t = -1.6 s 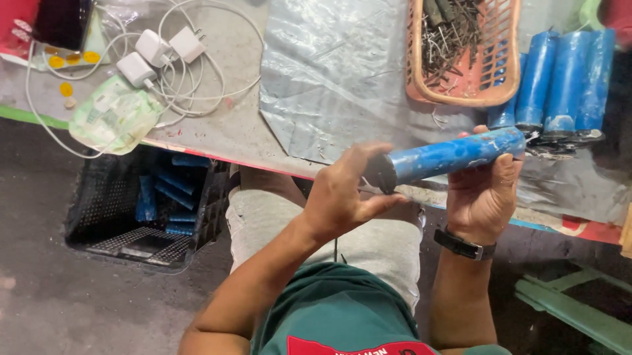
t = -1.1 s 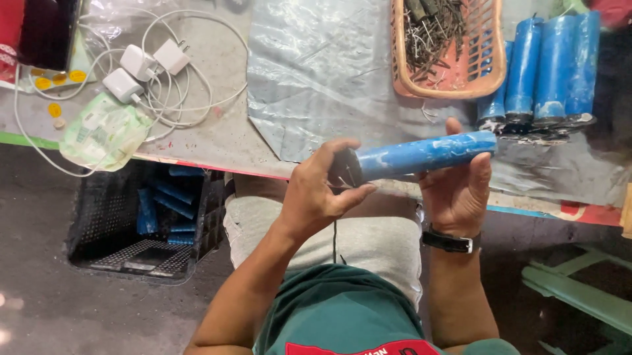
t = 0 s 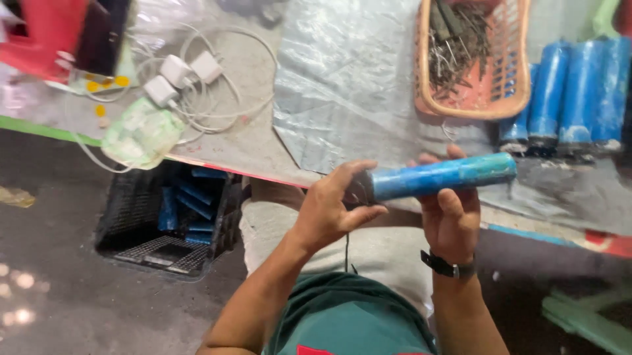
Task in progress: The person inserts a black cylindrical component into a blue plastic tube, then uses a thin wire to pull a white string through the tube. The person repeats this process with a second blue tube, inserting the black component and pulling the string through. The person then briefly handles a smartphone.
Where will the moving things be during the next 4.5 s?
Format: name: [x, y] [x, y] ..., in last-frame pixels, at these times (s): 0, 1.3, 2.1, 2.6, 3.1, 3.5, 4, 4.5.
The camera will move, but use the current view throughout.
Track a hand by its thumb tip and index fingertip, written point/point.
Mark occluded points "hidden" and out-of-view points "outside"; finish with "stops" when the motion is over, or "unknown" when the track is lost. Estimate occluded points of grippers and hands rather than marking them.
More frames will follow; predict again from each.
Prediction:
blue plastic tube: [442, 176] [432, 190] [439, 197] [434, 193] [450, 205] [449, 207] [439, 195] [427, 192]
black round end cap: [362, 187] [355, 220] [362, 221] [363, 221] [367, 218] [363, 217] [359, 214] [354, 209]
left hand: [385, 210]/[373, 161] [370, 246]/[362, 192] [376, 247]/[368, 198] [378, 246]/[377, 200] [383, 248]/[377, 195] [380, 244]/[373, 196] [377, 239]/[368, 194] [371, 235]/[362, 187]
right hand: [444, 193]/[454, 151] [425, 198]/[434, 159] [429, 206]/[426, 174] [424, 207]/[420, 167] [439, 222]/[430, 182] [434, 220]/[448, 166] [428, 210]/[430, 168] [427, 207]/[421, 166]

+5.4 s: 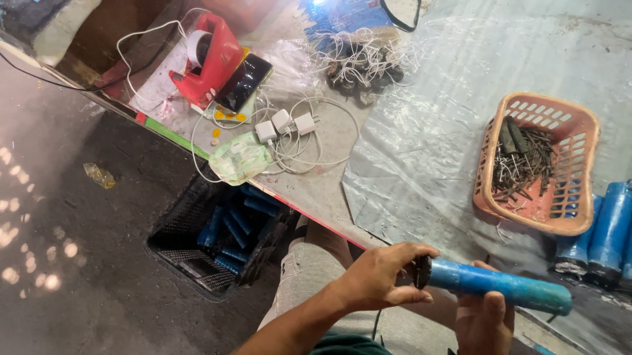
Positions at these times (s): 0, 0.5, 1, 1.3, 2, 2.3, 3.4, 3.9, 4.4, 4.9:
blue plastic tube: [500, 286] [509, 290] [499, 284] [506, 288] [516, 267] [516, 253] [454, 234] [439, 189] [452, 187] [452, 187]
black round end cap: [422, 271] [426, 278] [413, 267] [423, 274] [415, 243] [383, 217] [509, 230] [402, 177] [444, 219] [435, 239]
white string loop: hidden hidden hidden hidden [437, 242] [403, 208] [551, 216] [415, 171] [434, 195] [449, 213]
left hand: [429, 302]/[435, 254] [433, 310]/[439, 261] [428, 297]/[428, 249] [435, 305]/[437, 256] [430, 269]/[427, 226] [399, 234]/[389, 199] [521, 272]/[531, 205] [419, 201]/[406, 148] [458, 249]/[454, 191] [447, 252]/[457, 214]
right hand: [499, 295]/[484, 270] [507, 300]/[493, 265] [478, 301]/[491, 256] [486, 298]/[511, 258] [507, 275]/[518, 245] [494, 256]/[525, 234] [479, 230]/[458, 214] [428, 196]/[435, 192] [452, 225]/[416, 218] [448, 231]/[423, 232]

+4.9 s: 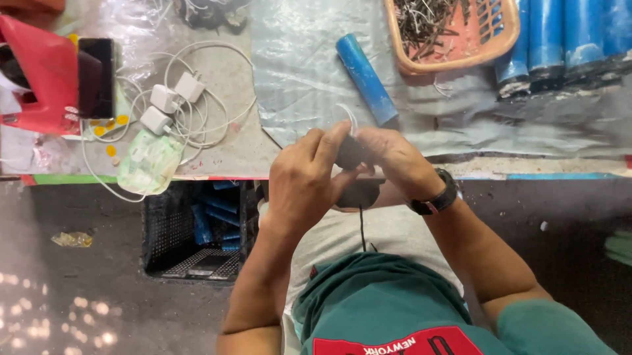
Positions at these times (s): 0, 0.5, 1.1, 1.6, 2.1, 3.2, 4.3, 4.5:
black round end cap: [349, 153] [329, 156] hidden hidden hidden hidden hidden hidden
white string loop: [349, 118] [355, 102] [342, 85] [325, 124] [340, 130] [348, 122] stops
left hand: [362, 162]/[346, 120] [353, 160]/[331, 133] [331, 124]/[320, 103] [316, 116]/[325, 108] [336, 136]/[336, 134] [345, 125]/[345, 123] [335, 124]/[337, 122] [335, 128]/[338, 121]
right hand: [359, 136]/[342, 148] [356, 127]/[349, 122] [331, 108]/[329, 103] [337, 123]/[325, 141] [340, 130]/[339, 134] [354, 119]/[350, 118] [349, 122]/[347, 120] [352, 117]/[353, 116]

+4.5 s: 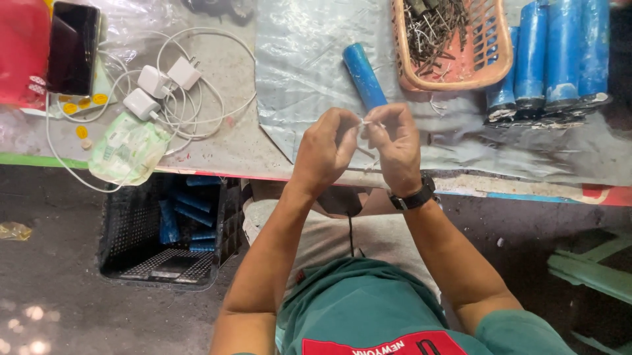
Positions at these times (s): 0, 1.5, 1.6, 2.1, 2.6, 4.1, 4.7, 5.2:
blue plastic tube: [367, 82] [367, 82] [367, 82] [367, 82] [367, 82] [370, 89] [391, 125] [372, 151]
black round end cap: hidden hidden hidden hidden hidden [294, 133] [359, 132] [470, 67]
white string loop: [362, 121] [361, 125] [361, 125] [361, 126] [370, 124] hidden [382, 117] [503, 56]
left hand: [352, 129]/[355, 123] [358, 127]/[359, 129] [355, 128]/[357, 128] [354, 132]/[355, 130] [357, 128]/[359, 129] [321, 149]/[299, 94] [396, 168]/[364, 78] [502, 113]/[504, 14]
right hand: [371, 121]/[371, 120] [378, 122]/[378, 121] [377, 121]/[377, 121] [378, 122]/[379, 122] [389, 113]/[390, 116] [376, 127]/[393, 97] [386, 123]/[419, 88] [362, 144]/[404, 80]

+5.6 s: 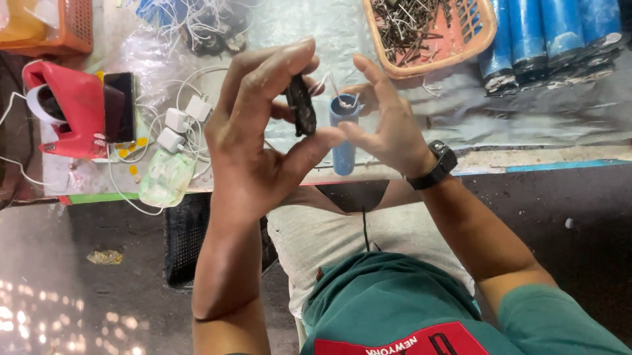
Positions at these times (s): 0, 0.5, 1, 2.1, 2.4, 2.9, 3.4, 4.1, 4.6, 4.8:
blue plastic tube: [344, 135] [340, 133] [342, 110] [335, 125] [379, 81] [437, 85] [417, 93] [346, 160] [375, 140] [388, 134]
black round end cap: [301, 104] [303, 100] [297, 139] [327, 104] [429, 35] [432, 41] [414, 61] [385, 98] [364, 127] [355, 138]
white string loop: [331, 86] [324, 90] [323, 116] hidden hidden hidden [372, 124] [373, 120] [374, 118] [394, 117]
left hand: [343, 134]/[306, 54] [336, 126]/[312, 48] [328, 161]/[306, 105] [340, 115]/[321, 84] [302, 133]/[267, 92] [381, 184]/[368, 140] [364, 133]/[359, 141] [329, 135]/[325, 142] [368, 121]/[359, 121] [347, 139]/[344, 132]
right hand: [340, 125]/[358, 58] [331, 135]/[335, 84] [337, 116]/[341, 78] [318, 123]/[321, 97] [422, 51]/[433, 31] [448, 62]/[411, 48] [429, 74]/[400, 68] [391, 120]/[379, 113] [378, 124]/[384, 120] [407, 114]/[407, 110]

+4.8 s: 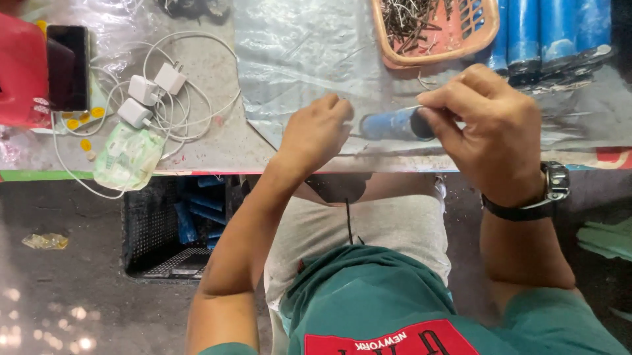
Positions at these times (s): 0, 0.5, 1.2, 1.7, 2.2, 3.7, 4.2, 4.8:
blue plastic tube: [397, 125] [390, 120] [392, 118] [395, 118] [396, 118] [400, 118] [402, 117] [394, 109]
white string loop: [408, 107] [414, 100] [399, 102] [403, 103] [407, 103] [409, 104] [412, 103] [401, 119]
thin metal nail: [354, 135] [356, 138] hidden hidden hidden hidden hidden [395, 122]
left hand: [344, 127]/[340, 119] [345, 133]/[344, 131] [369, 110]/[384, 115] [384, 113]/[389, 111] [388, 111]/[388, 113] [390, 113]/[398, 113] [393, 114]/[398, 111] [395, 113]/[382, 125]
right hand: [422, 105]/[424, 101] [417, 96]/[422, 103] [404, 99]/[412, 102] [409, 99]/[416, 103] [410, 99]/[417, 102] [415, 97]/[418, 100] [416, 96]/[420, 98] [406, 113]/[407, 118]

